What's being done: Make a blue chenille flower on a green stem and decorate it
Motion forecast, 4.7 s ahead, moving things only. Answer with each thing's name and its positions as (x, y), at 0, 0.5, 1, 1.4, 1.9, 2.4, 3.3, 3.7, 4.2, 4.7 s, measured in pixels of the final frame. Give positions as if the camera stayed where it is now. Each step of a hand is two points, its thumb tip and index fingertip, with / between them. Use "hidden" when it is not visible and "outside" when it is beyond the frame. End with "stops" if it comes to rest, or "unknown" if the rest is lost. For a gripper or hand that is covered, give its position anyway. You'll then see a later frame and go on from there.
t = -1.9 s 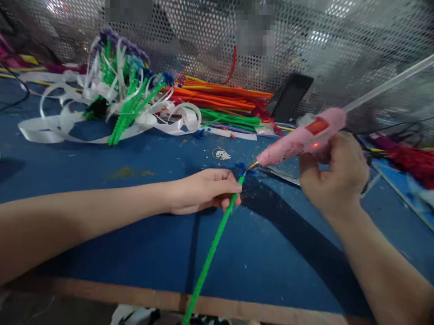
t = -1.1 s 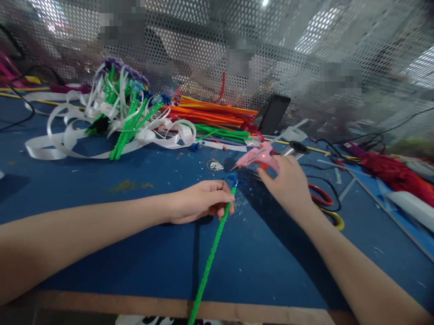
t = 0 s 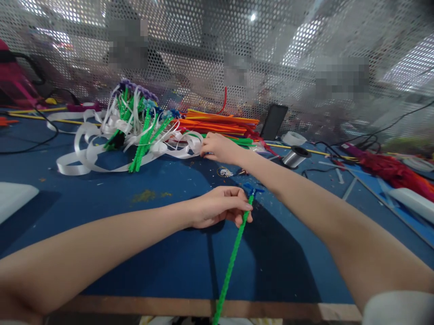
green chenille stem with blue flower head: (234, 254) (241, 255) (248, 251) (248, 249) (248, 250) (246, 250) (246, 250) (246, 250) (244, 250) (229, 255)
blue chenille petal: (203, 154) (236, 144) (271, 189) (268, 194) (262, 196) (260, 196) (260, 192) (260, 191) (263, 192) hidden
left hand: (259, 208)/(242, 206) (258, 207)/(244, 206) (263, 209)/(246, 209) (264, 211)/(247, 210) (266, 212)/(248, 212) (267, 212)/(248, 213) (260, 210)/(249, 210) (260, 209)/(249, 209) (265, 212)/(250, 211) (268, 217)/(251, 218)
right hand: (204, 156)/(202, 158) (241, 145)/(237, 143) (271, 190)/(275, 191) (270, 193)/(270, 192) (264, 197)/(265, 197) (263, 197)/(263, 196) (274, 194)/(264, 187) (266, 198)/(264, 192) (271, 195)/(265, 190) (275, 197)/(253, 197)

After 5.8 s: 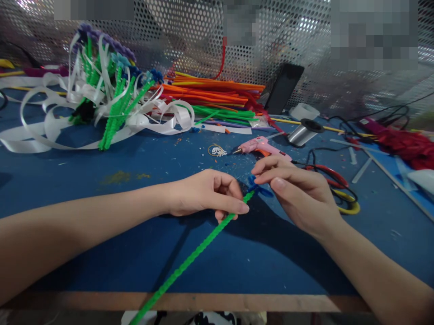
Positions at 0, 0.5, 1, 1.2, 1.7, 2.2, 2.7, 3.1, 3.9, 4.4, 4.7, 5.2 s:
green chenille stem with blue flower head: (195, 254) (200, 254) (206, 259) (208, 257) (215, 251) (215, 251) (215, 252) (216, 251) (212, 257) (214, 250) (215, 248) (211, 256)
pink hot glue gun: (258, 145) (258, 145) (261, 146) (275, 134) (328, 138) (307, 144) (310, 142) (313, 140) (278, 139) (247, 144) stops
left hand: (257, 214)/(238, 208) (259, 211)/(237, 205) (266, 210)/(239, 206) (262, 210)/(238, 205) (259, 200)/(232, 197) (261, 200)/(234, 197) (261, 200)/(234, 197) (259, 201)/(234, 197) (260, 201)/(233, 198) (256, 202)/(234, 198) stops
right hand: (270, 182)/(257, 182) (271, 153)/(270, 149) (262, 153)/(272, 160) (275, 147)/(281, 145) (292, 157)/(315, 150) (290, 157)/(315, 161) (297, 154)/(314, 157) (302, 150)/(319, 158) (277, 153)/(284, 143) (245, 121)/(240, 114) (197, 131)/(189, 125) (198, 129)/(194, 129)

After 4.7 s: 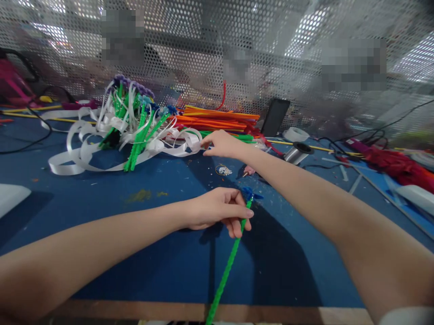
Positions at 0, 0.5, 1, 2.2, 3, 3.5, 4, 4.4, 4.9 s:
green chenille stem with blue flower head: (232, 256) (230, 263) (235, 262) (247, 249) (250, 188) (243, 157) (250, 157) (257, 152) (256, 129)
blue chenille petal: (204, 151) (207, 149) (262, 167) (249, 190) (254, 170) (245, 134) (253, 135) (262, 129) (264, 109)
left hand: (262, 215)/(243, 213) (263, 215)/(243, 212) (258, 210)/(245, 209) (251, 188)/(243, 195) (228, 171)/(236, 174) (310, 317)/(318, 254) outside outside unknown
right hand: (206, 154)/(199, 149) (207, 153)/(203, 153) (264, 168)/(256, 160) (251, 191)/(250, 193) (241, 171)/(249, 174) (230, 132)/(234, 138) (241, 134)/(243, 136) (249, 129)/(252, 131) (254, 107)/(258, 109)

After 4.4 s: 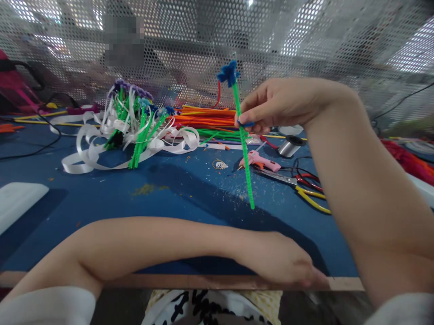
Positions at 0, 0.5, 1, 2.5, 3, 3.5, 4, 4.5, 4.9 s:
green chenille stem with blue flower head: (244, 144) (242, 125) (241, 128) (236, 112) (221, 111) (223, 133) (226, 120) (234, 113) (256, 109)
blue chenille petal: (248, 125) (248, 107) (247, 111) (245, 92) (228, 94) (233, 116) (236, 106) (246, 101) (279, 92)
right hand: (237, 125)/(239, 126) (239, 106)/(242, 107) (237, 109)/(238, 111) (237, 89)/(239, 92) (221, 91)/(219, 93) (225, 113)/(231, 115) (230, 102)/(232, 105) (240, 97)/(241, 100) (269, 93)/(269, 94)

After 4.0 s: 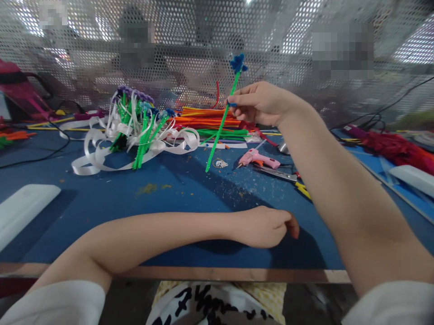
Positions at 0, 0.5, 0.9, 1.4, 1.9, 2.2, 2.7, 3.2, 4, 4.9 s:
green chenille stem with blue flower head: (223, 120) (230, 113) (251, 108) (235, 186) (235, 198) (232, 203) (230, 219) (229, 211) stops
blue chenille petal: (232, 106) (241, 101) (272, 91) (244, 165) (244, 179) (241, 183) (253, 162) (254, 162) (251, 167) (247, 169)
left hand: (282, 229)/(294, 239) (254, 161)/(281, 179) (225, 156)/(241, 164) (242, 168)/(248, 176) (239, 177)/(237, 180) (242, 167)/(240, 174) (244, 178)/(238, 177) (242, 175)/(232, 180) (246, 188)/(234, 187) (247, 190)/(235, 187)
right hand: (226, 102)/(228, 105) (236, 97)/(237, 100) (263, 92)/(263, 93) (235, 160)/(238, 163) (238, 175)/(240, 179) (235, 179)/(238, 185) (251, 163)/(248, 162) (260, 164)/(251, 156) (255, 169)/(254, 169) (251, 170)/(251, 171)

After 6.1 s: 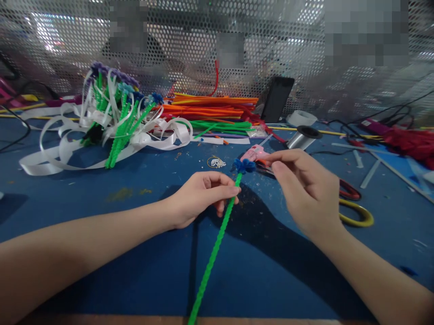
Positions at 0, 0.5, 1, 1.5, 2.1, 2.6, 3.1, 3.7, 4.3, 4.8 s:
green chenille stem with blue flower head: (218, 240) (211, 238) (211, 239) (210, 242) (214, 246) (214, 246) (213, 245) (226, 246) (225, 241) hidden
left hand: (246, 192)/(234, 195) (237, 180)/(226, 186) (236, 179)/(226, 185) (240, 182)/(229, 189) (251, 205)/(236, 199) (253, 205)/(237, 201) (252, 200)/(235, 197) (252, 205)/(240, 202) (247, 188)/(235, 192) (183, 36)/(171, 19)
right hand: (276, 162)/(266, 161) (274, 163)/(278, 168) (266, 166)/(267, 162) (263, 171)/(261, 171) (264, 172)/(251, 162) (286, 162)/(244, 163) unknown

